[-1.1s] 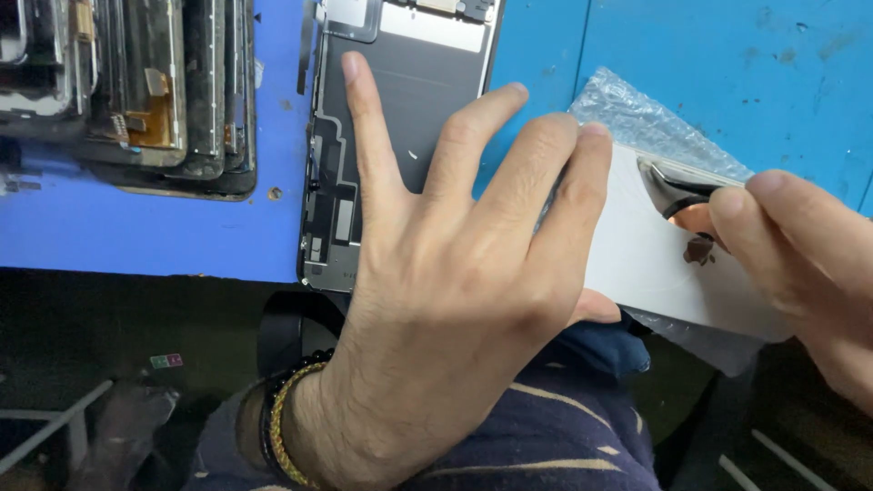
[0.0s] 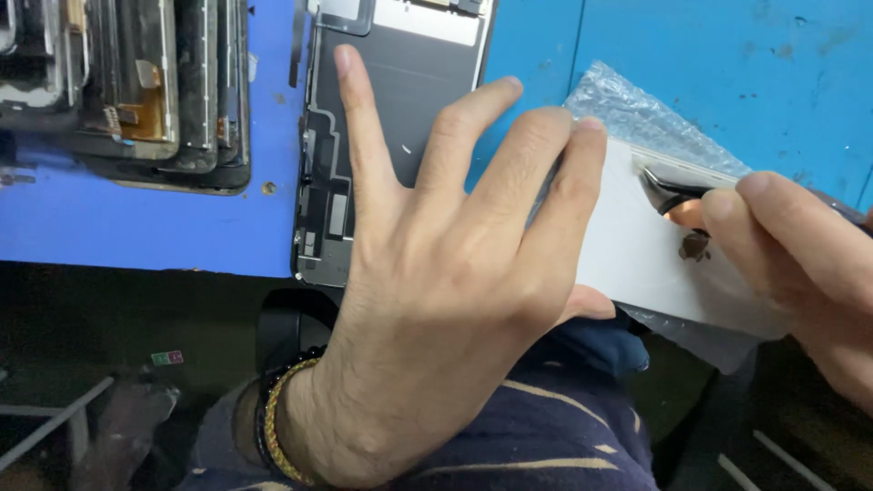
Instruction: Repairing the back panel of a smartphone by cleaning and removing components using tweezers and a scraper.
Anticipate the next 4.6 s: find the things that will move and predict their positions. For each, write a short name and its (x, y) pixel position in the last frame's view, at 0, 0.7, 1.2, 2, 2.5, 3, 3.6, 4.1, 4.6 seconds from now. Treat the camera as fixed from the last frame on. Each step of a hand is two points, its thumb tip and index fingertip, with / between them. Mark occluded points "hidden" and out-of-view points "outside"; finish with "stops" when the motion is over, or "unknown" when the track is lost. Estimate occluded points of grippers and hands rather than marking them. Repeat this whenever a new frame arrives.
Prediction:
black curved tweezers: (704, 192) (717, 205) (724, 197) (710, 187) (813, 193) outside outside outside outside
small white cotton wad: (638, 166) (654, 176) (662, 167) (655, 160) (770, 165) outside (845, 177) (808, 176) (808, 176)
left hand: (601, 326)/(581, 122) (604, 323)/(589, 125) (616, 330)/(605, 126) (630, 347)/(626, 131) (654, 338)/(657, 137) (651, 351)/(656, 157) (643, 350)/(640, 163) (633, 349)/(632, 158) (618, 356)/(609, 152)
right hand: (762, 264)/(752, 208) (751, 284)/(720, 239) (769, 271)/(743, 226) (847, 250)/(772, 199) unknown

